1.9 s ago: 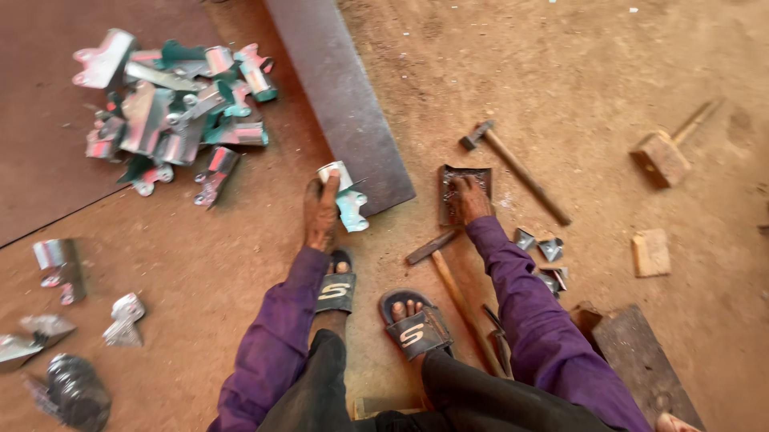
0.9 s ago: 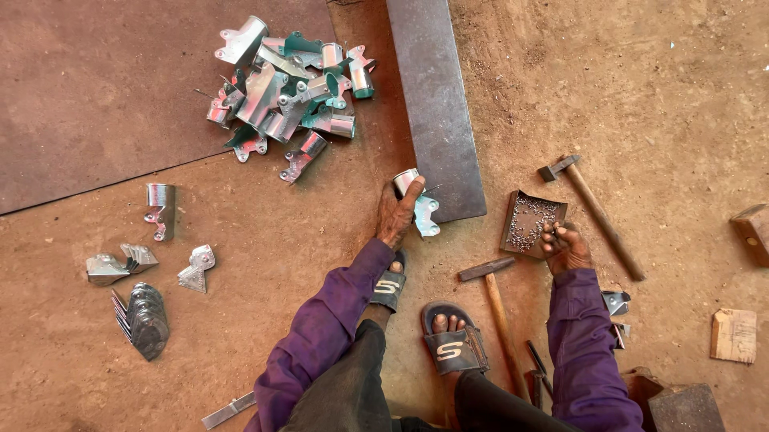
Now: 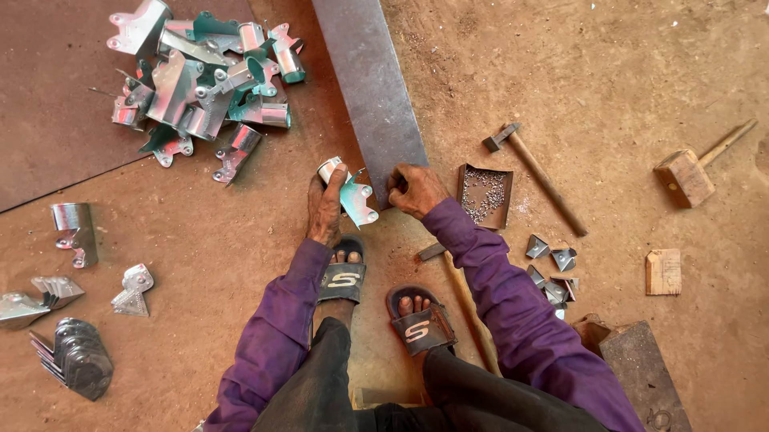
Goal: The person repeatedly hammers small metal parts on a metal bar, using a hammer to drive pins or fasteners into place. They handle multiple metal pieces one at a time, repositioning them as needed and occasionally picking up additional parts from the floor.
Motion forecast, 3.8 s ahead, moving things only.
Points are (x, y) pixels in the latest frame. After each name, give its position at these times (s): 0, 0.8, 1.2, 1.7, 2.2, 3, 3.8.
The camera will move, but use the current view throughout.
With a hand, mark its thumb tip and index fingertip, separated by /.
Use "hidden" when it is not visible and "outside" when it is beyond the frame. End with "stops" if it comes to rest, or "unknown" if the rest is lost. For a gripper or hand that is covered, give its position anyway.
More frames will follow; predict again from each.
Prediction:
teal and silver metal bracket: (350, 192) (382, 191) (381, 244) (358, 187) (371, 186) (375, 184) (375, 180)
cross-peen hammer with light wooden handle: (458, 278) (458, 278) (458, 278) (458, 278) (463, 280) (427, 225) (457, 252)
left hand: (340, 168)/(340, 168) (389, 188)/(364, 169) (385, 227)/(376, 217) (346, 161)/(347, 163) (360, 159)/(361, 160) (375, 164)/(359, 164) (379, 162)/(360, 161)
right hand: (395, 191)/(396, 186) (443, 254)/(436, 249) (446, 252)/(443, 249) (395, 196)/(399, 185) (473, 320)/(485, 321) (446, 265)/(454, 268) (479, 306)/(472, 305)

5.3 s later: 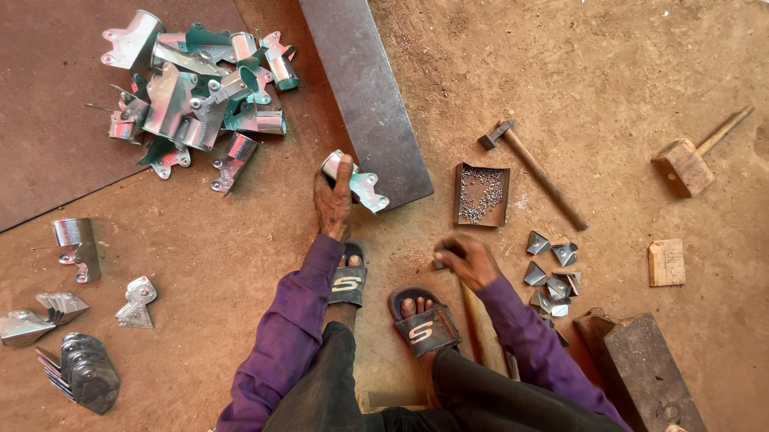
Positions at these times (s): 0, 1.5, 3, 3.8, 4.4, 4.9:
teal and silver metal bracket: (357, 181) (355, 172) (360, 174) (358, 173) (359, 173) (204, 126)
cross-peen hammer with light wooden handle: (471, 300) (431, 241) (428, 226) (479, 256) (452, 282) (432, 290)
left hand: (347, 161)/(339, 161) (353, 154)/(329, 154) (356, 157)/(336, 159) (356, 157)/(331, 158) (357, 158)/(331, 154) (295, 140)/(314, 136)
right hand: (440, 256)/(441, 254) (446, 269)/(448, 275) (440, 264)/(454, 265) (491, 303)/(477, 298) (461, 312)/(469, 315) (483, 317)/(487, 314)

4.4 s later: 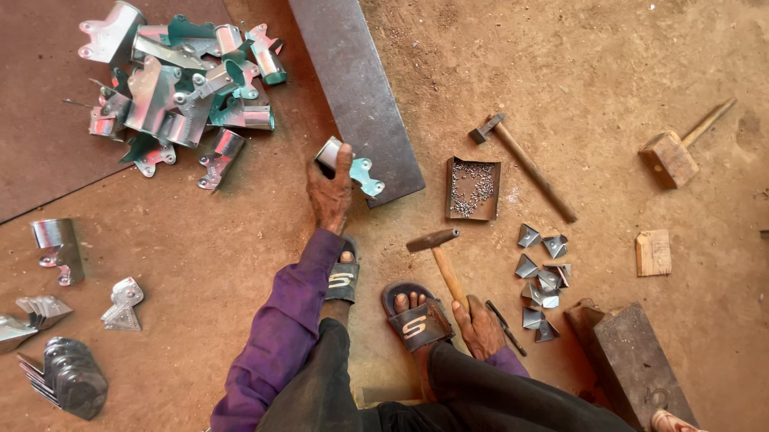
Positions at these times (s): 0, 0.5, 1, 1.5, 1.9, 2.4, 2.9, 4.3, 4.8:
teal and silver metal bracket: (352, 167) (193, 122) (94, 115) (162, 126) (170, 123) (198, 134) stops
small square tray of rivets: (472, 190) (472, 190) (472, 190) (472, 190) (472, 190) (472, 190) (472, 190) (472, 190) (445, 179)
stack of curved shiny metal plates: (67, 377) (67, 377) (67, 377) (67, 377) (67, 377) (67, 377) (22, 388) (233, 218) (241, 229)
left hand: (349, 151)/(324, 148) (286, 134)/(305, 130) (58, 161)/(77, 142) (203, 199)/(190, 194) (181, 154)/(194, 144) (173, 240)/(148, 229) (30, 402)/outside (267, 238)/(225, 198) (264, 268)/(231, 222)
right hand: (458, 303)/(466, 305) (480, 307)/(484, 304) (472, 268)/(477, 265) (443, 270)/(446, 266) (434, 269)/(436, 263) (418, 268)/(419, 261) (424, 273)/(424, 266) (446, 234)/(445, 231) (431, 189)/(437, 175)

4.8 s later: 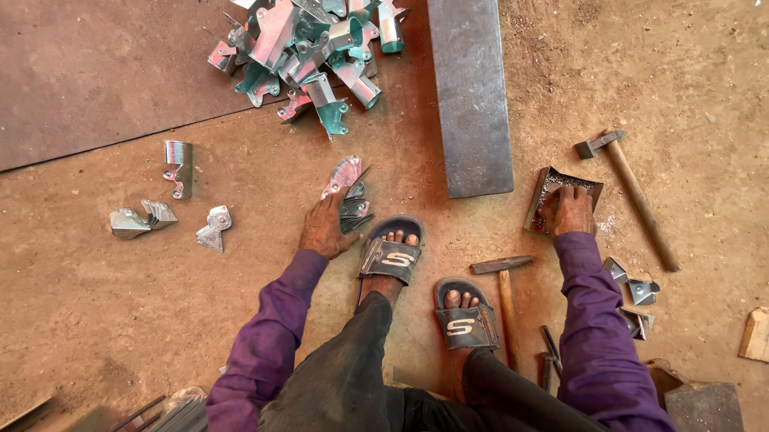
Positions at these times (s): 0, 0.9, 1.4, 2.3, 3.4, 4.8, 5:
cross-peen hammer with light wooden handle: (506, 300) (506, 300) (506, 300) (506, 300) (506, 300) (529, 226) (545, 234)
small square tray of rivets: (562, 203) (597, 211) (621, 205) (603, 207) stops
stack of curved shiny metal plates: (347, 196) (359, 214) stops
curved shiny metal plate with hinged flap: hidden hidden hidden (384, 200) (475, 175) (487, 175) (487, 174)
left hand: (359, 237)/(344, 187) (392, 237)/(388, 224) (392, 223)/(394, 214) (382, 211)/(373, 206) (459, 195)/(463, 183) (465, 192)/(481, 181) (464, 191)/(481, 180)
right hand: (542, 209)/(554, 196) (586, 225)/(598, 216) (595, 236)/(596, 225) (590, 207)/(597, 205) (517, 179)/(524, 172) (538, 265)/(543, 271) (555, 278)/(559, 277)

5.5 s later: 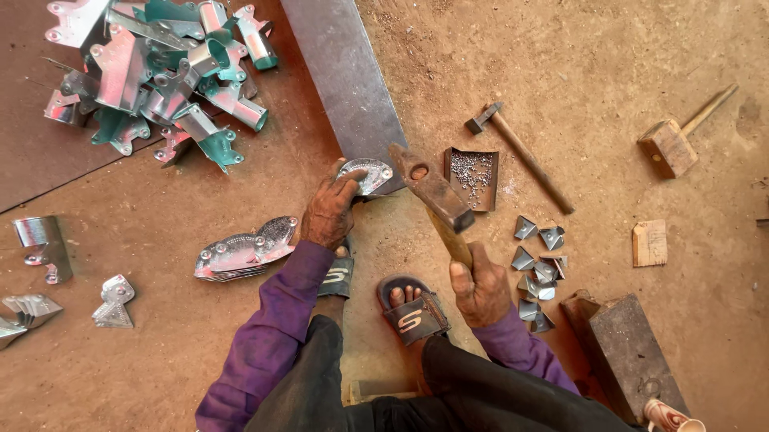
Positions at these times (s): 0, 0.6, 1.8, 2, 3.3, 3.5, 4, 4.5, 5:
cross-peen hammer with light wooden handle: (448, 230) (463, 236) (450, 274) (450, 274) (450, 274) (447, 275) (441, 242) (431, 228) (447, 250)
curved shiny metal plate with hinged flap: (365, 175) (364, 173) (392, 172) (379, 169) (379, 155) (379, 154) (379, 159) stops
left hand: (349, 196)/(361, 184) (346, 195)/(360, 182) (366, 193)/(348, 176) (355, 183)/(347, 179) (355, 175)/(348, 170) (353, 174)/(345, 169) (355, 178)/(349, 174) stops
right hand: (455, 262)/(457, 259) (480, 281)/(470, 285) (481, 183)/(489, 167) (471, 178)/(481, 166) (437, 266)/(450, 256) (451, 309)/(469, 299) (459, 278)/(461, 283) (449, 266)/(454, 259) (454, 285)/(453, 279)

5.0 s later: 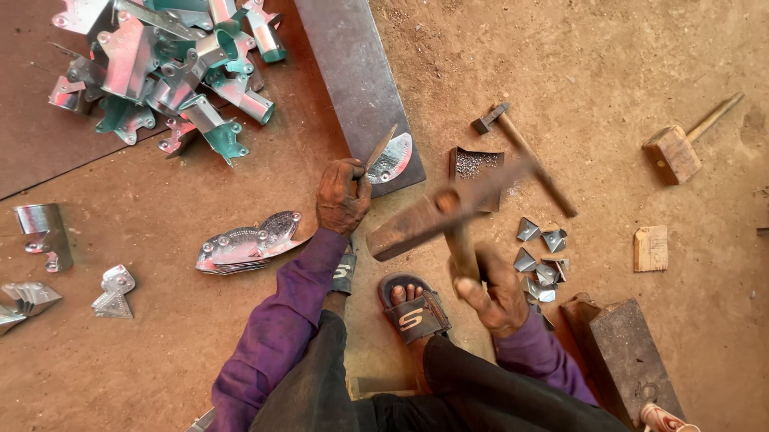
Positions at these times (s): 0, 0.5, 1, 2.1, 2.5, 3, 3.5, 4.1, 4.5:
cross-peen hammer with light wooden handle: (460, 246) (426, 218) (456, 271) (456, 271) (456, 271) (443, 263) (452, 251) (430, 225) (432, 218)
curved shiny metal plate with hinged flap: (389, 158) (390, 159) (354, 168) (370, 170) (340, 157) (359, 167) stops
left hand: (361, 177)/(357, 174) (363, 177)/(358, 172) (343, 151)/(346, 139) (352, 171)/(349, 165) (319, 161)/(316, 160) (340, 168)/(339, 167) (347, 170)/(344, 165) (351, 169)/(343, 173) (349, 171)/(342, 175)
right hand: (461, 283)/(459, 277) (439, 254)/(452, 254) (472, 271)/(477, 267) (480, 174)/(484, 172) (383, 186)/(391, 181) (441, 282)/(457, 275) (466, 285)/(464, 298) (445, 258)/(449, 254) (450, 258)/(456, 248)

